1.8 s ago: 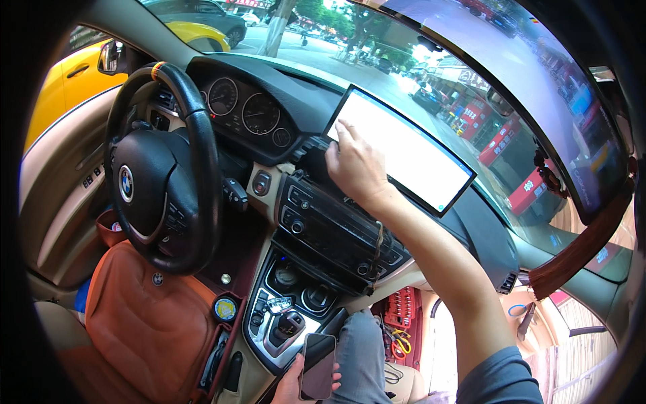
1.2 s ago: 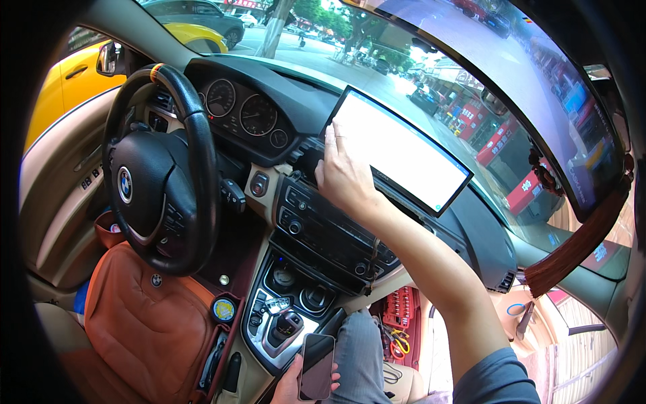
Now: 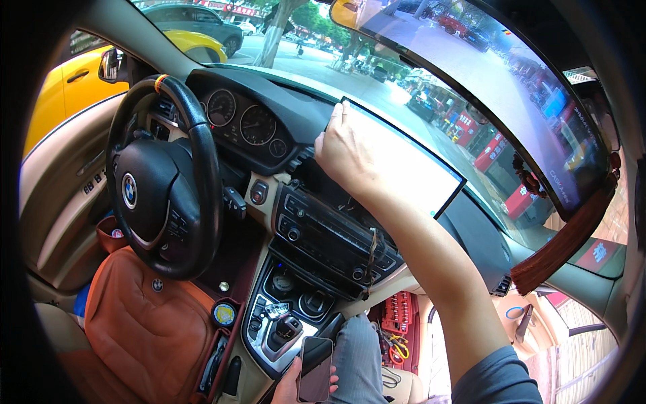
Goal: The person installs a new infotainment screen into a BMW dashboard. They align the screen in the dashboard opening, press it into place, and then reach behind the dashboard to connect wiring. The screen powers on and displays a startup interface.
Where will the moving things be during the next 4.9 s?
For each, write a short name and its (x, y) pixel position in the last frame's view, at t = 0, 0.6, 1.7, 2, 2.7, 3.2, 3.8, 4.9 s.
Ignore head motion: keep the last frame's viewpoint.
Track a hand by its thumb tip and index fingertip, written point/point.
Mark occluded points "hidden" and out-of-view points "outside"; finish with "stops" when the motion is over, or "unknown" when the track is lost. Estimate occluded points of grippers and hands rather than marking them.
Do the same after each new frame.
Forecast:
right hand: (326, 134)/(345, 105) (321, 164)/(330, 134) (324, 155)/(337, 125) (317, 174)/(324, 142) (314, 181)/(320, 148) (321, 172)/(332, 141) (322, 169)/(333, 136) (323, 174)/(332, 143)

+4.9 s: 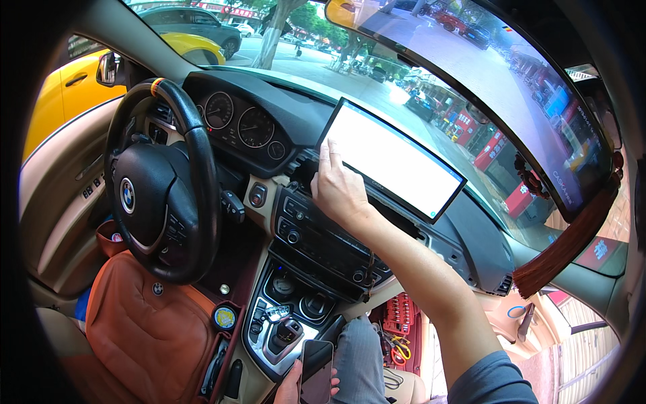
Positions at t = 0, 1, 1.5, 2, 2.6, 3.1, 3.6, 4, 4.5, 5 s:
right hand: (322, 176)/(331, 144) (322, 166)/(332, 136) (321, 163)/(331, 133) (321, 166)/(332, 135) (320, 159)/(333, 128) (321, 157)/(335, 128) (326, 178)/(337, 149) (396, 209)/(406, 184) (453, 193)/(453, 185) (447, 193)/(442, 192)

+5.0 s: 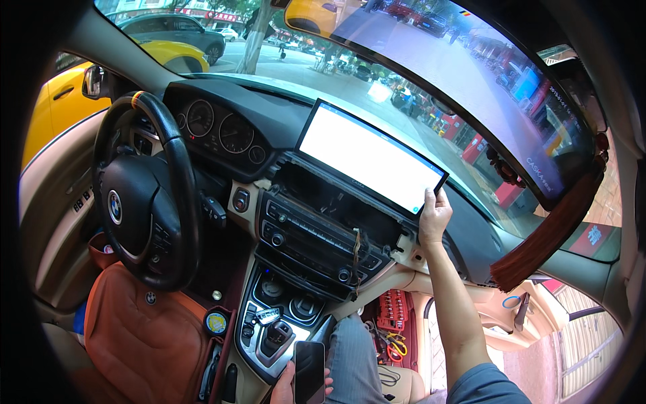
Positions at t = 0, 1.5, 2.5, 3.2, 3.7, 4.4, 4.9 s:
right hand: (430, 187)/(425, 187) (432, 189)/(425, 187) (382, 181)/(400, 152) (353, 202)/(369, 173) (352, 197)/(364, 168) (340, 202)/(352, 171) (341, 191)/(359, 159)

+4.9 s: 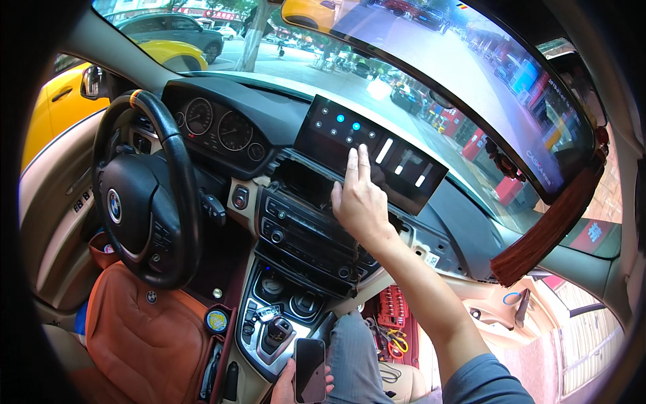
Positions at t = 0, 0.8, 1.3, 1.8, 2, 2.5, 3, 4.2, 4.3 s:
black smartphone: (310, 370) (324, 374) (332, 377) (328, 375) (328, 375) (328, 375) (327, 374) (390, 382) (394, 381)
left hand: (289, 360)/(321, 363) (304, 363)/(333, 368) (314, 365)/(338, 367) (308, 363)/(336, 365) (308, 363)/(336, 366) unknown
right hand: (340, 187)/(358, 155) (400, 303)/(405, 285) (403, 314)/(408, 296) (346, 193)/(357, 162) (345, 192)/(357, 162) (346, 189)/(358, 162) (350, 206)/(358, 175) (409, 301)/(414, 298) (409, 303)/(414, 299)

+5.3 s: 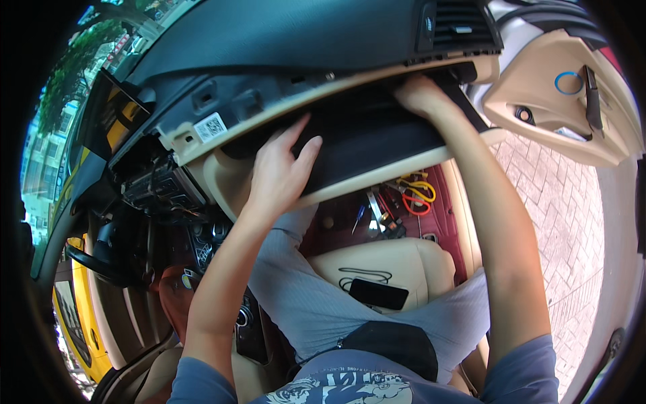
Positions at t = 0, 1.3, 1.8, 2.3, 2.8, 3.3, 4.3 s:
beige glove box door: (378, 157) (378, 161) (378, 161) (374, 170) (366, 180) (352, 192) (352, 192)
left hand: (322, 142)/(307, 122) (222, 22)/(221, 2) (337, 132)/(358, 122) (308, 91)/(319, 69) (319, 94)/(310, 89) (315, 98)/(313, 90) (320, 86)/(319, 85)
right hand: (386, 82)/(402, 79) outside (429, 125)/(424, 116) (426, 149)/(424, 140) (392, 114)/(392, 106) (322, 96)/(323, 79) (331, 77)/(323, 82)

